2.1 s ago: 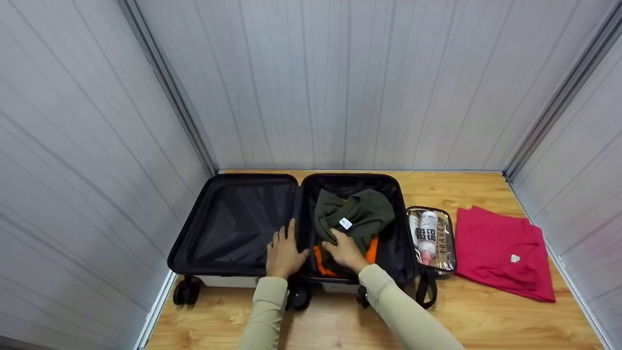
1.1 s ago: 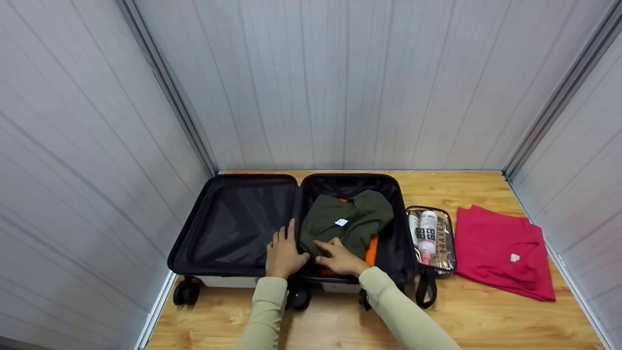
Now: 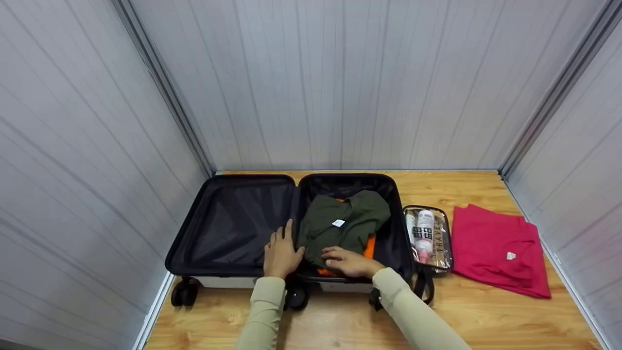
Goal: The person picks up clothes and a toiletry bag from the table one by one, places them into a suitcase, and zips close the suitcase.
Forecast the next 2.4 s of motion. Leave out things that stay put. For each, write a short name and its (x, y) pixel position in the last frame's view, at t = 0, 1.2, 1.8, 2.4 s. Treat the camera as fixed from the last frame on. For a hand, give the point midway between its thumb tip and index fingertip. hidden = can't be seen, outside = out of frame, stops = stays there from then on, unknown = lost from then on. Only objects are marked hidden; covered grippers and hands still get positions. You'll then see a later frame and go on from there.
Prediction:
right hand: (321, 258) (457, 228) (465, 249) (469, 252)

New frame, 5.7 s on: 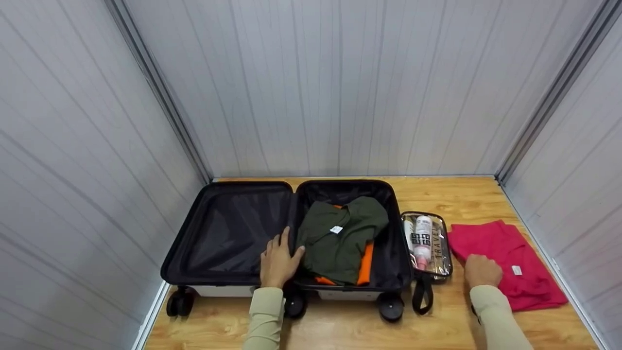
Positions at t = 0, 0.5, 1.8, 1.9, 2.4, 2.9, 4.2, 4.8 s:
bright pink shirt: (503, 263) (507, 263) (516, 262) (517, 262) (517, 263) (514, 263) (502, 256) (493, 246)
right hand: (472, 264) (481, 265) (508, 266) (508, 266) (513, 269) (513, 270) (512, 245) (512, 231)

